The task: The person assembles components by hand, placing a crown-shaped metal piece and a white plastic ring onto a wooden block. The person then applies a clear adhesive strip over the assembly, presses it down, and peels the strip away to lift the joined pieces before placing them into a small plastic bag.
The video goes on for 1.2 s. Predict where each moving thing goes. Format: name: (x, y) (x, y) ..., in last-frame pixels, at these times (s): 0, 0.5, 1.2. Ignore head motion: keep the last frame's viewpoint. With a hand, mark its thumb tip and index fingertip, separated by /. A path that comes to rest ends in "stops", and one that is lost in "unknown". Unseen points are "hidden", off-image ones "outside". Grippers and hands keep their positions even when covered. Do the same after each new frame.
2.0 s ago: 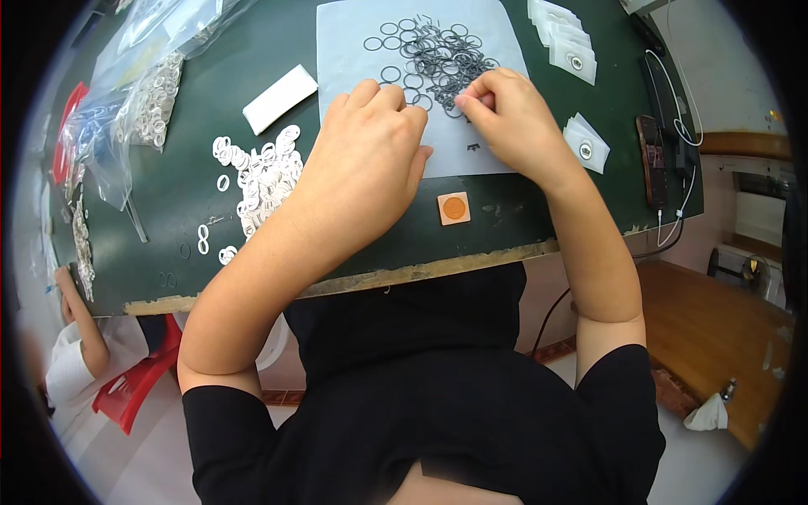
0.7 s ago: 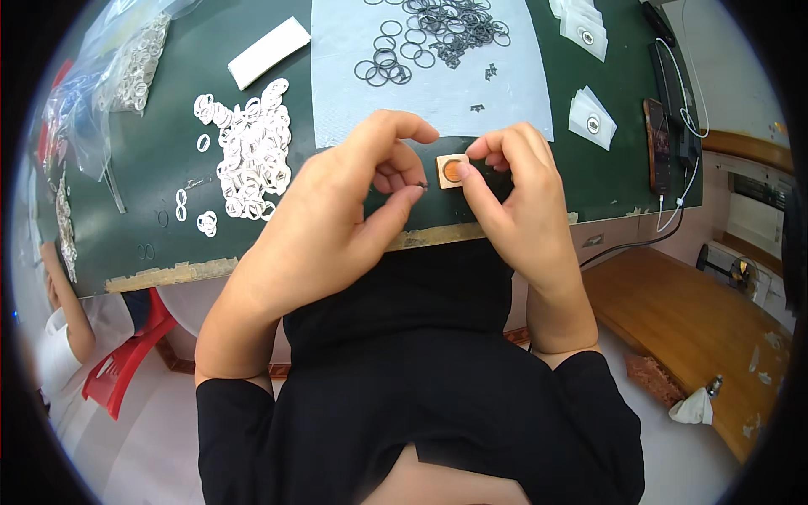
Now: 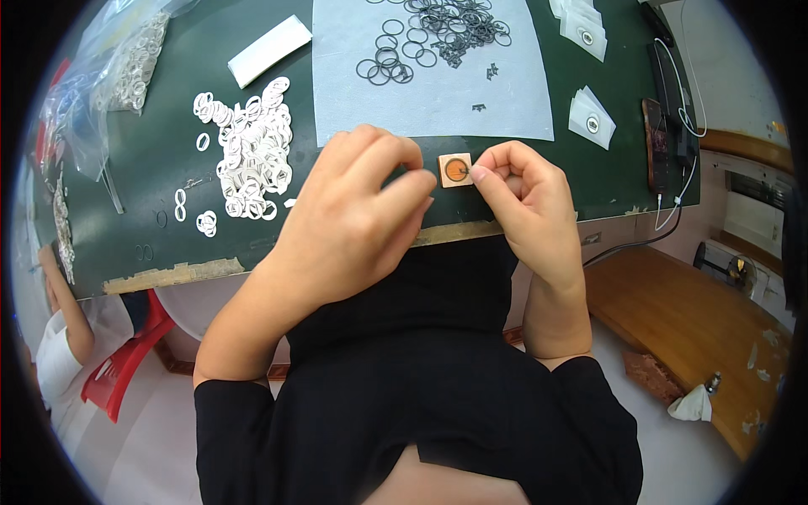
left hand: (408, 203)/(433, 174) (421, 203)/(455, 174) (376, 168)/(381, 148)
right hand: (474, 170)/(475, 177) (462, 171)/(471, 178) (470, 159)/(476, 147)

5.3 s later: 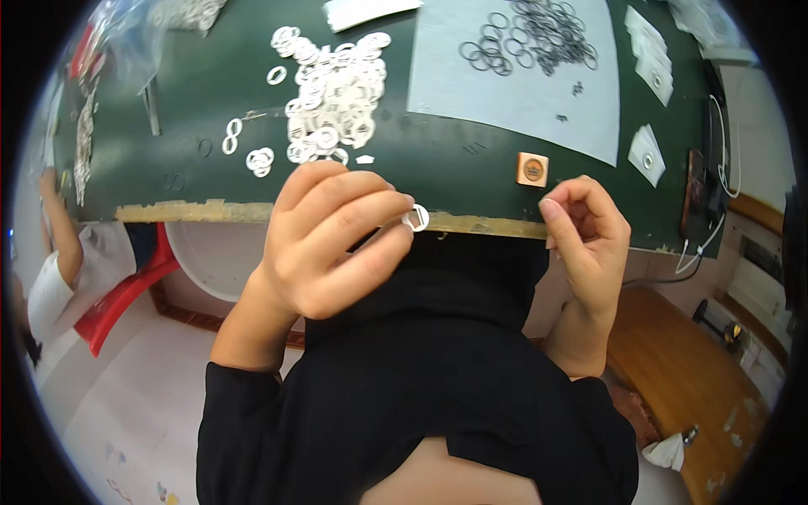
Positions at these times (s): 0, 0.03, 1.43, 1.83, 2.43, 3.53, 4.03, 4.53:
white plastic ring: (417, 218) (427, 222) (540, 176) (529, 173) stops
clear adhesive strip with white backing: hidden hidden hidden hidden hidden (466, 75) (501, 207) (498, 218)
left hand: (394, 220)/(397, 223) (407, 221)/(412, 227) (483, 179)/(517, 161) (485, 194)/(514, 176) (490, 190)/(526, 169) (433, 97)/(442, 23) (517, 186)/(486, 202) (514, 178)/(490, 192)
right hand: (544, 206)/(550, 207) (540, 207)/(546, 207) (547, 177)/(548, 185) (537, 174)/(537, 179) (535, 169)/(546, 150) (556, 135)/(566, 110) (519, 186)/(525, 151) (527, 192)/(537, 174)

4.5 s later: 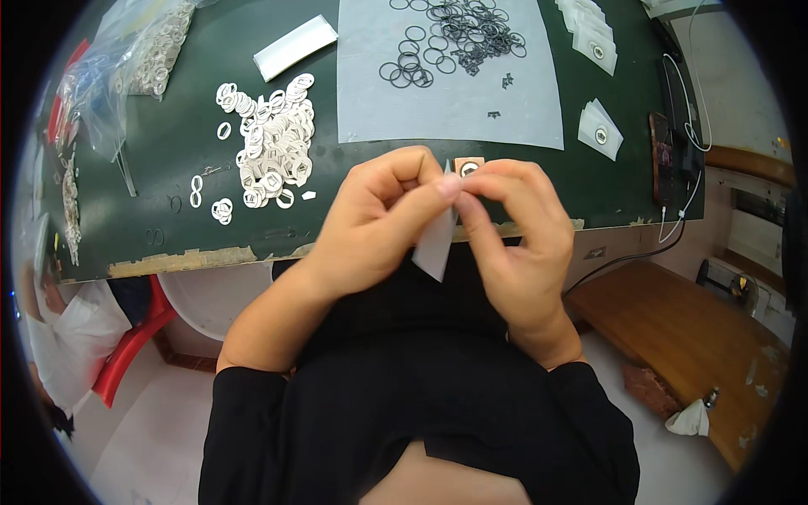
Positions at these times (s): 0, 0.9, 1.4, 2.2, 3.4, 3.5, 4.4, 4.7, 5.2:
white plastic ring: (470, 170) (470, 170) (470, 170) (470, 170) (470, 170) (470, 170) (471, 187) (471, 222) (448, 263)
clear adhesive strip with white backing: (439, 227) (480, 212) (467, 178) (467, 178) (465, 180) (465, 181) (469, 194) (468, 236) (453, 276)
left hand: (447, 185)/(427, 203) (489, 245)/(441, 221) (447, 182)/(431, 189) (437, 176)/(423, 178) (434, 180)/(422, 182) (433, 181)/(423, 182) (431, 198)/(420, 195) (434, 243)/(412, 240) (417, 285)/(388, 289)
right hand: (466, 196)/(470, 176) (529, 215)/(520, 222) (493, 179)/(505, 185) (484, 170)/(497, 180) (477, 175)/(497, 183) (476, 178)/(499, 185) (486, 201)/(508, 205) (486, 238)/(510, 234) (484, 181)/(497, 160)

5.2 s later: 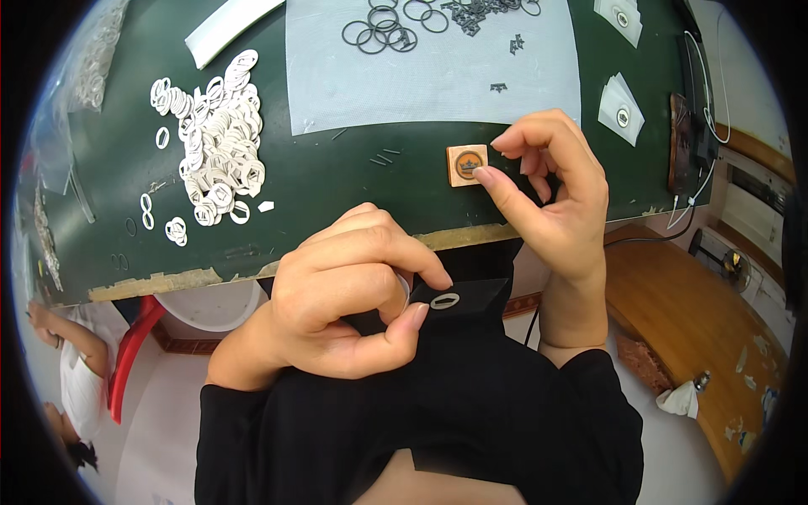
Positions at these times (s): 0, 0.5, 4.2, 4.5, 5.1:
white plastic ring: (444, 300) (434, 287) (434, 287) (434, 287) (443, 277)
clear adhesive strip with white backing: (449, 299) (442, 286) (444, 285) (444, 285) (444, 273)
left hand: (407, 308)/(372, 321) (401, 294)/(370, 301) (403, 293)/(377, 301) (403, 293)/(377, 301) (401, 278)/(375, 295)
right hand: (487, 169)/(506, 145) (479, 166)/(491, 134) (491, 163)/(504, 139) (490, 163)/(504, 139) (654, 146)/(682, 152)

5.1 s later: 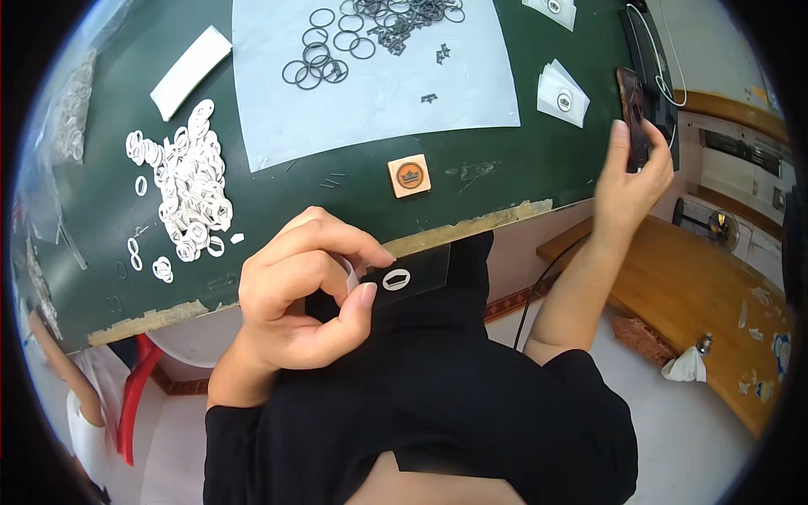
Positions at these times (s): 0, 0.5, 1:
white plastic ring: (396, 279) (423, 248) (427, 233)
clear adhesive strip with white backing: (401, 276) (425, 247) (426, 231)
left hand: (364, 286)/(341, 304) (384, 258)/(352, 282) (387, 240)/(361, 264)
right hand: (605, 124)/(636, 124) (518, 191)/(501, 138) (454, 231)/(458, 167)

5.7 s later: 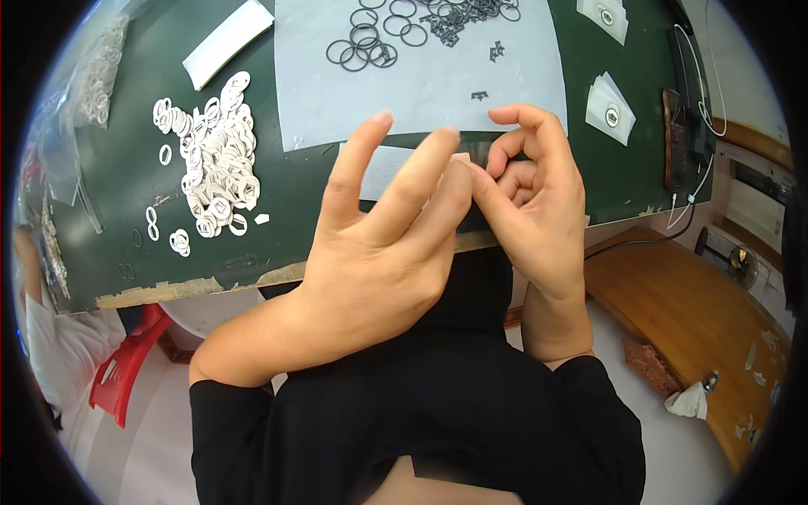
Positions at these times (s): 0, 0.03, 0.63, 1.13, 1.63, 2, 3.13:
dark crown-shaped metal piece: hidden hidden hidden hidden (458, 168) (463, 257) (340, 321)
white plastic ring: hidden hidden (446, 166) (457, 162) (458, 168) (463, 257) (340, 321)
clear adhesive strip with white backing: (436, 170) (436, 171) (443, 165) (454, 159) (461, 168) (462, 252) (341, 317)
left hand: (419, 224)/(439, 187) (423, 221)/(441, 186) (413, 220)/(436, 181) (439, 158)/(399, 178) (419, 173)/(393, 195) (422, 269)/(395, 282) (306, 333)/(276, 357)
right hand: (462, 168)/(495, 118) (461, 166)/(496, 117) (455, 163)/(487, 118) (473, 159)/(494, 118) (496, 161)/(514, 118) (502, 245)/(537, 190) (429, 170)/(438, 171)

